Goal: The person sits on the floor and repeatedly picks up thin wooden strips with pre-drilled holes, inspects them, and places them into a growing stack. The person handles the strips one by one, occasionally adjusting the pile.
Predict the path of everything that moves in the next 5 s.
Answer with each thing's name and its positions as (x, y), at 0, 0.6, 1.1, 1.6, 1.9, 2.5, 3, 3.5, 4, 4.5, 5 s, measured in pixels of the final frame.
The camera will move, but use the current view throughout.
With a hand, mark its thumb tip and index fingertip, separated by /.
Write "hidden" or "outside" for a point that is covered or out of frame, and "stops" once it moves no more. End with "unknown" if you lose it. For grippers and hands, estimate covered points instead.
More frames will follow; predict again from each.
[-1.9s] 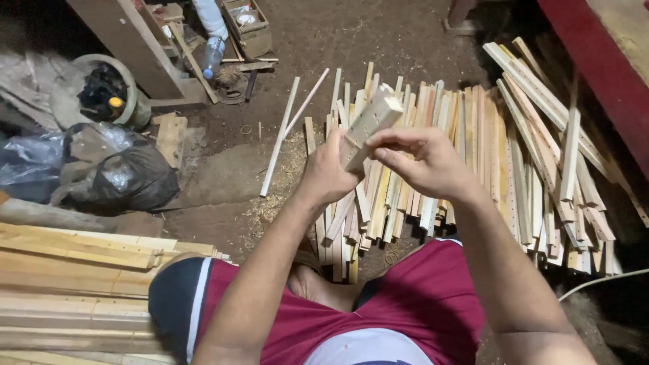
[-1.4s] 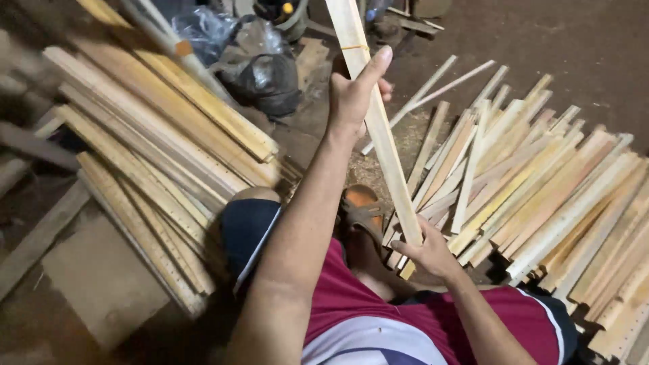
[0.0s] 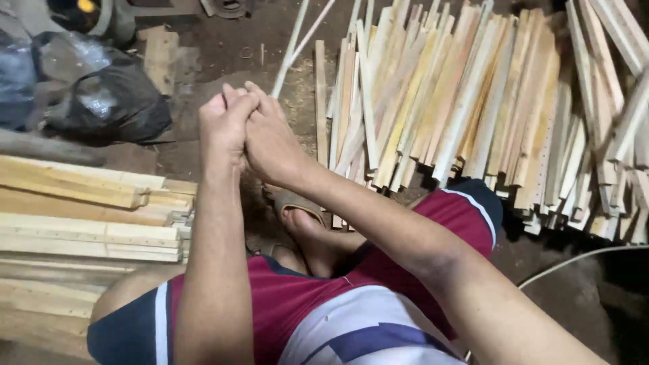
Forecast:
bundle of pink and yellow drilled strips: (380, 112) (380, 112) (382, 104) (361, 101) (363, 99) (337, 88) (335, 76) (346, 82) (358, 87) (365, 97) (355, 90)
cream wooden strip: (366, 96) (374, 87) (387, 54) stops
yellow drilled wooden strip: hidden (415, 88) (415, 88) (415, 88) (415, 88) (415, 88) (415, 88) (415, 88) (429, 100) (396, 92) hidden
left hand: (256, 95)/(251, 92) (353, 93)/(352, 104) (352, 95)/(348, 99) (352, 100)/(347, 104) (350, 112)/(342, 113) (341, 99)/(334, 110) (341, 100)/(337, 111) (349, 99)/(347, 110) (352, 94)/(357, 108) (363, 105)/(364, 112) (357, 92)/(355, 111)
right hand: (234, 136)/(226, 99) (367, 163)/(370, 164) (345, 149)/(357, 161) (350, 149)/(356, 159) (350, 152)/(355, 153) (379, 162)/(386, 160) (351, 149)/(353, 149) (378, 164)/(387, 174) (415, 151)/(403, 157) (367, 152)/(359, 154) (342, 168)/(338, 164)

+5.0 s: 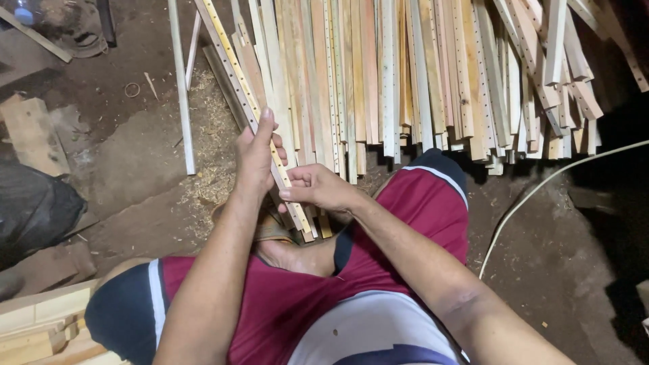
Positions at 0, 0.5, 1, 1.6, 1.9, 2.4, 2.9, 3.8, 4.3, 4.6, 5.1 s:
bundle of pink and yellow drilled strips: (256, 120) (227, 118) (230, 121) (255, 120) (241, 125) (213, 126) (213, 124) (221, 129) (224, 129) (226, 127) (237, 122)
pale drilled wooden strip: hidden hidden hidden hidden hidden hidden hidden hidden (355, 79) (355, 79) (342, 75)
orange-tan wooden strip: hidden hidden hidden hidden (344, 87) (344, 87) (344, 87) (344, 87) (332, 99) (331, 124) (331, 124)
left hand: (265, 109)/(273, 127) (238, 99)/(240, 119) (242, 95)/(243, 114) (265, 116)/(265, 126) (256, 112)/(251, 117) (221, 99)/(209, 98) (222, 100)/(214, 99) (235, 107)/(227, 108) (237, 111)/(229, 108) (240, 111)/(232, 116) (252, 113)/(245, 116)
right hand: (284, 195)/(279, 189) (337, 139)/(345, 137) (317, 157)/(329, 156) (291, 187)/(287, 180) (320, 170)/(324, 170) (268, 175)/(291, 173) (290, 174)/(296, 176) (346, 179)/(350, 174) (364, 148)/(361, 150) (342, 160)/(351, 161) (358, 132)/(356, 136)

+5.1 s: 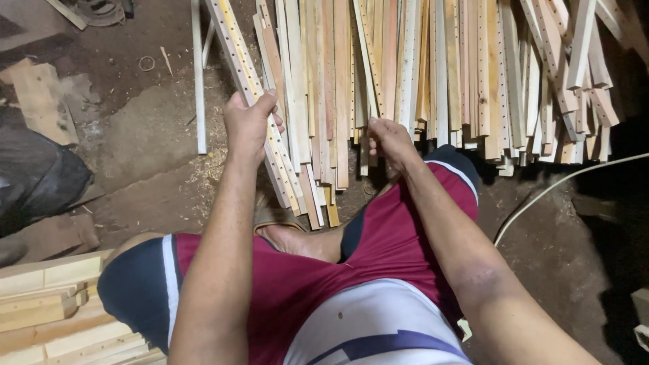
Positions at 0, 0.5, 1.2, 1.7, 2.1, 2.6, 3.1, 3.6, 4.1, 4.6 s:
bundle of pink and yellow drilled strips: (256, 101) (257, 112) (256, 109) (255, 108) (259, 103) (277, 96) (273, 109) (236, 102) (201, 97) (198, 76)
pale drilled wooden strip: (367, 61) (394, 82) (385, 71) stops
tan drilled wooden strip: hidden hidden hidden (339, 98) (349, 55) (299, 95) hidden hidden hidden hidden
left hand: (272, 93)/(264, 96) (272, 99)/(265, 100) (271, 96)/(262, 99) (272, 100)/(265, 102) (277, 98)/(270, 100) (287, 110)/(280, 109) (289, 96)/(282, 97) (260, 89)/(245, 77) (223, 78)/(166, 89) (238, 78)/(220, 83)
right hand: (371, 123)/(368, 127) (401, 129)/(430, 112) (335, 172)/(344, 178) (334, 164)/(338, 167) (348, 105)/(358, 100) (326, 162)/(315, 156) (295, 198)/(297, 186) (351, 140)/(304, 143) (323, 134)/(313, 141) (315, 112)/(317, 114)

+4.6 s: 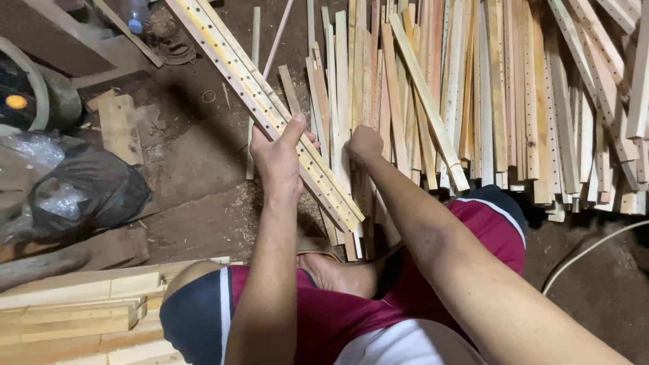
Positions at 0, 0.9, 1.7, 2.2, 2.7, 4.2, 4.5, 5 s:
bundle of pink and yellow drilled strips: (266, 112) (327, 127) (318, 128) (320, 127) (311, 117) (269, 155) (346, 138) (377, 170)
pale drilled wooden strip: (428, 101) (441, 85) (403, 126) stops
left hand: (301, 114)/(282, 117) (345, 146)/(330, 138) (332, 146)/(319, 138) (333, 141)/(328, 141) (327, 136)/(316, 136) (282, 99)/(270, 94) (376, 158)/(366, 139) (403, 192)/(395, 180)
right hand: (354, 143)/(356, 145) (427, 149)/(440, 145) (418, 157)/(426, 157) (403, 185)/(399, 185) (357, 225)/(373, 176) (366, 206)/(370, 208) (398, 138)/(398, 143) (463, 110)/(455, 137)

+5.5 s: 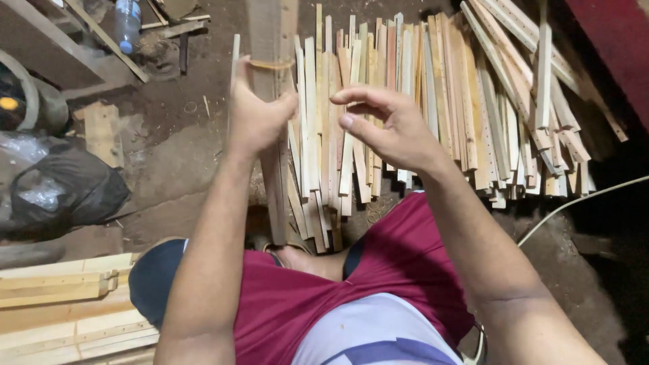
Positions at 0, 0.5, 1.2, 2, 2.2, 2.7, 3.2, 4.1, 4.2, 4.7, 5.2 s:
bundle of pink and yellow drilled strips: (272, 106) (272, 133) (252, 127) (264, 109) (272, 114) (274, 116) (276, 118) (192, 96) (177, 125) (122, 191) outside
rubber band: hidden hidden hidden (349, 130) (301, 103) (303, 109) (301, 99) (131, 62) (103, 95) hidden hidden
left hand: (290, 97)/(269, 61) (298, 116)/(212, 65) (273, 98)/(262, 88) (295, 106)/(269, 70) (300, 116)/(269, 58) (304, 121)/(291, 100) (306, 122)/(298, 105) (161, 38)/(186, 62) (19, 30)/(75, 29) outside/(47, 174) outside
right hand: (344, 121)/(333, 102) (353, 181)/(345, 160) (388, 196)/(386, 190) (350, 127)/(349, 125) (310, 98)/(304, 91) (294, 104)/(296, 103) (309, 71)/(306, 85) (289, 198)/(289, 154) (303, 208)/(290, 173) (290, 208)/(270, 173) (93, 315)/(80, 272)

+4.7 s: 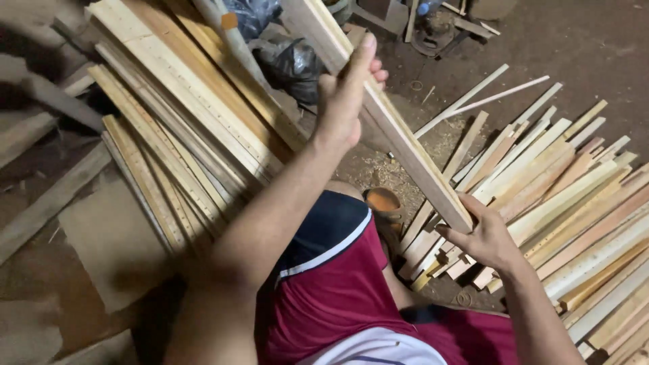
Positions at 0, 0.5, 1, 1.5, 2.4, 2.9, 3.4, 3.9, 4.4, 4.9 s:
bundle of pink and yellow drilled strips: (380, 112) (235, 92) (280, 142) stops
pale drilled wooden strip: (548, 203) (548, 203) (548, 203) (559, 214) (525, 197) (514, 192) (496, 177) (487, 171) (486, 180) (494, 178)
light tan drilled wooden strip: hidden hidden hidden hidden hidden hidden hidden (514, 204) (526, 199) (503, 169)
left hand: (369, 47)/(377, 66) (246, 88)/(223, 87) (426, 105)/(406, 80) (566, 139)/(548, 159) (535, 220)/(517, 217) (531, 188)/(519, 201) (519, 163)/(508, 176) (511, 156)/(499, 169) (503, 171)/(492, 182) (518, 154)/(506, 172)
right hand: (442, 231)/(452, 193) (273, 159)/(290, 127) (372, 142)/(382, 124) (486, 220)/(501, 218) (451, 274)/(466, 275) (532, 287)/(536, 302) (498, 271)/(500, 276) (450, 237)/(452, 248) (481, 250)/(482, 238) (444, 249)/(440, 239)

